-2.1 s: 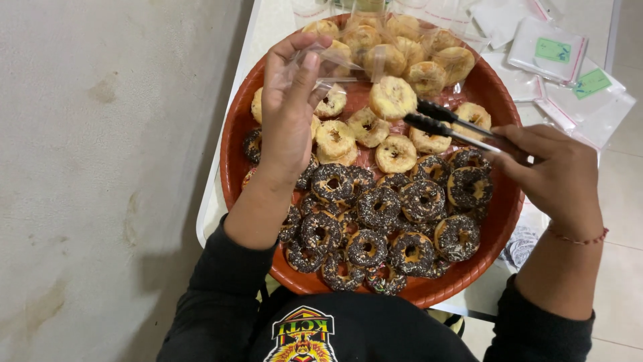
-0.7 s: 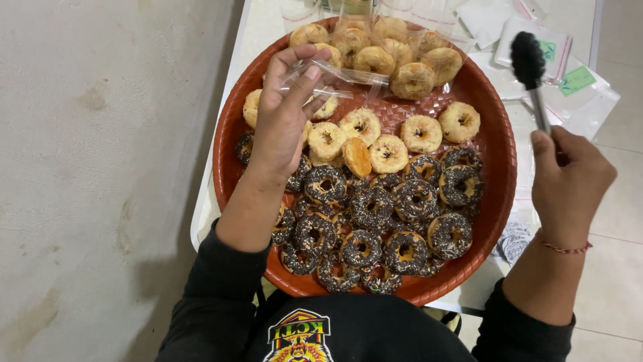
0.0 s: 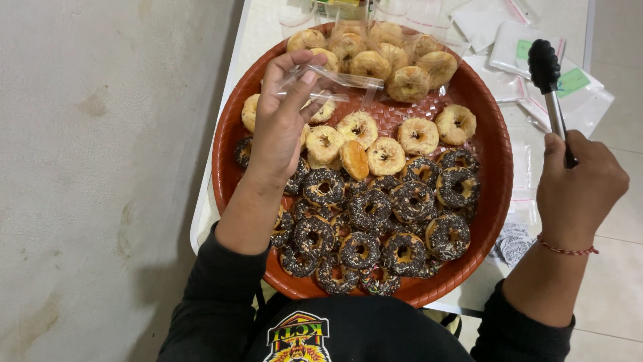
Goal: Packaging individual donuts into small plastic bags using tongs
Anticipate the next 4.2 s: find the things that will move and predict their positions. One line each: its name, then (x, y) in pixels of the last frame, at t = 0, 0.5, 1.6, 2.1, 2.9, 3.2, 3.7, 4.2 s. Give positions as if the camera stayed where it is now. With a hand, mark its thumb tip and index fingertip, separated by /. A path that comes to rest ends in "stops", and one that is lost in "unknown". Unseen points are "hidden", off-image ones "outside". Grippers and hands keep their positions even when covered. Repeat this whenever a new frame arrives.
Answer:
black-tipped metal tongs: (554, 105) (523, 106) (403, 185) (406, 187) (439, 172) (450, 158) stops
small clear plastic bag: (330, 85) (328, 86) (326, 85) (328, 84) (332, 84) (341, 90) (339, 92) (336, 98)
pale yellow topped donut: (354, 160) (354, 160) (354, 160) (354, 160) (373, 159) (381, 136) (381, 128) (381, 120)
left hand: (313, 77)/(309, 60) (315, 78)/(308, 62) (310, 76)/(303, 60) (311, 76)/(305, 60) (316, 77)/(309, 60) (321, 82)/(316, 61) (321, 92)/(321, 55) (326, 101)/(326, 58)
right hand: (554, 133)/(559, 158) (529, 139)/(533, 128) (422, 209)/(440, 186) (419, 211)/(439, 190) (458, 190)/(458, 177) (473, 182)/(467, 176) (471, 176)/(462, 185) (465, 174)/(457, 184)

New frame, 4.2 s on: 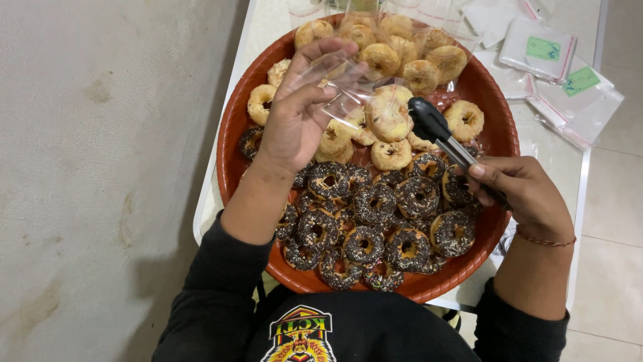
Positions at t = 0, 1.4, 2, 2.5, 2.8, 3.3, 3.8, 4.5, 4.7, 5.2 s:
black-tipped metal tongs: (456, 151) (451, 138) (451, 140) (447, 141) (444, 141) (448, 144) (444, 146) (442, 147) (439, 149) (432, 152)
small clear plastic bag: (346, 88) (370, 81) (367, 89) (369, 90) (368, 90) (368, 89) (371, 91) stops
pale yellow topped donut: (390, 113) (389, 96) (387, 100) (383, 101) (379, 102) (375, 96) (370, 100) (370, 98) (367, 100) (362, 98)
left hand: (335, 92)/(336, 47) (336, 81)/(345, 50) (364, 103)/(348, 67) (370, 112)/(355, 68) (370, 110)/(355, 67) (365, 105)/(350, 60) (370, 113)/(358, 69) (370, 110)/(358, 69) (371, 112)/(361, 70) (375, 115)/(366, 73)
right hand: (472, 170)/(463, 181) (466, 162)/(467, 182) (467, 164)/(461, 174) (462, 162)/(455, 174) (461, 166)/(447, 158) (466, 168)/(456, 159) (461, 169)/(450, 167) (459, 172)/(449, 165) (458, 172)/(448, 160) (451, 175)/(440, 168)

